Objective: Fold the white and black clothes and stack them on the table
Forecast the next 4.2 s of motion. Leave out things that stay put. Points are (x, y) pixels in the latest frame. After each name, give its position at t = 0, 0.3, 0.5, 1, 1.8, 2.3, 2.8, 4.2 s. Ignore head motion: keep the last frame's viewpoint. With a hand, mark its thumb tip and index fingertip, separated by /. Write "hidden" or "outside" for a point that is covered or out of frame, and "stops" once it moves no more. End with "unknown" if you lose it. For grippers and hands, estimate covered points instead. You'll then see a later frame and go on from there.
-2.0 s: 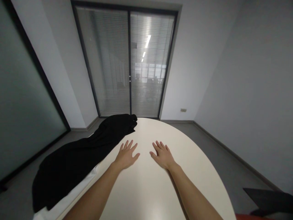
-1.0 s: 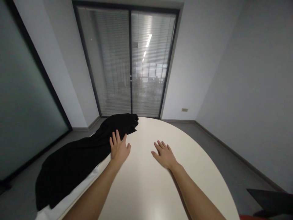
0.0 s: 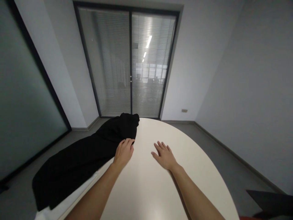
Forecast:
black T-shirt with pink lettering: (95, 153) (96, 153) (100, 154) (103, 154) (114, 160) (125, 161) (133, 163) (135, 161)
left hand: (132, 145)/(134, 140) (135, 147)/(130, 140) (142, 150)/(138, 145) (139, 149)/(137, 138) (144, 154)/(140, 146) (145, 169)/(143, 158) (157, 197)/(159, 182) (147, 189)/(147, 185)

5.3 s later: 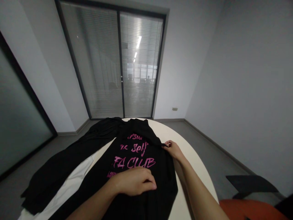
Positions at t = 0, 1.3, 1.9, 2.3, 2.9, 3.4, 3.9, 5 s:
black T-shirt with pink lettering: (129, 163) (129, 163) (131, 163) (133, 163) (136, 163) stops
right hand: (163, 147)/(165, 146) (165, 147)/(167, 147) (168, 149)/(167, 147) (168, 146)/(169, 145) (171, 146)/(171, 143) (153, 147)/(152, 142) (127, 198)/(125, 190) (163, 150)/(165, 149)

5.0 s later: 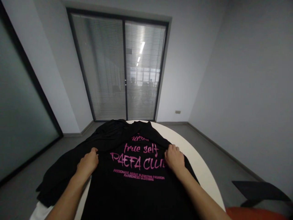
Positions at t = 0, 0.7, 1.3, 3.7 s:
black T-shirt with pink lettering: (140, 162) (151, 162) (150, 163) (148, 167)
left hand: (97, 154)/(97, 152) (115, 163)/(115, 156) (114, 158)/(113, 157) (109, 149)/(110, 150)
right hand: (167, 151)/(168, 150) (186, 147)/(184, 147) outside/(115, 202) outside

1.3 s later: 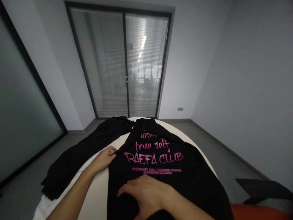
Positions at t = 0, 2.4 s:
left hand: (117, 154)/(117, 153) (113, 146)/(113, 147)
right hand: outside/(120, 196) outside

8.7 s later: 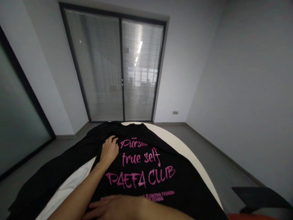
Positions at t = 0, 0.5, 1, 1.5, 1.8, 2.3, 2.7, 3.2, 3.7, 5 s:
left hand: (116, 144)/(117, 139) (115, 149)/(117, 144) (115, 149)/(117, 145) (115, 149)/(117, 145) (115, 149)/(117, 144) (115, 149)/(117, 144) (118, 145)/(120, 140) (115, 129)/(116, 124) (108, 130)/(110, 123) (101, 151)/(105, 144)
right hand: outside (147, 139)/(148, 138) (156, 130)/(157, 131) (163, 132)/(166, 132) (159, 139)/(160, 136) (160, 138)/(162, 136) (149, 141)/(150, 139) (149, 140)/(149, 141) (149, 141)/(149, 141) (122, 139)/(122, 134)

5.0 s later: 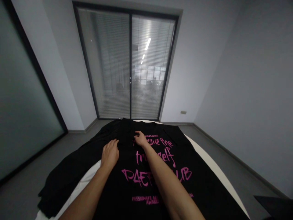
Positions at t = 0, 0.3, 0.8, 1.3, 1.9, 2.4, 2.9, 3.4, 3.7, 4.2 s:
left hand: (116, 148)/(119, 141) (115, 149)/(119, 140) (116, 149)/(120, 140) (115, 149)/(119, 140) (116, 148)/(119, 140) (117, 149)/(120, 141) (120, 148)/(119, 141) (119, 149)/(118, 141) (136, 149)/(134, 140) (153, 157)/(148, 148)
right hand: (134, 137)/(134, 133) (132, 136)/(132, 130) (135, 135)/(136, 130) (132, 138)/(135, 129) (126, 145)/(130, 141) (126, 150)/(128, 141) (151, 146)/(155, 139) (160, 159)/(159, 146) (157, 162)/(155, 149) (164, 151)/(164, 144)

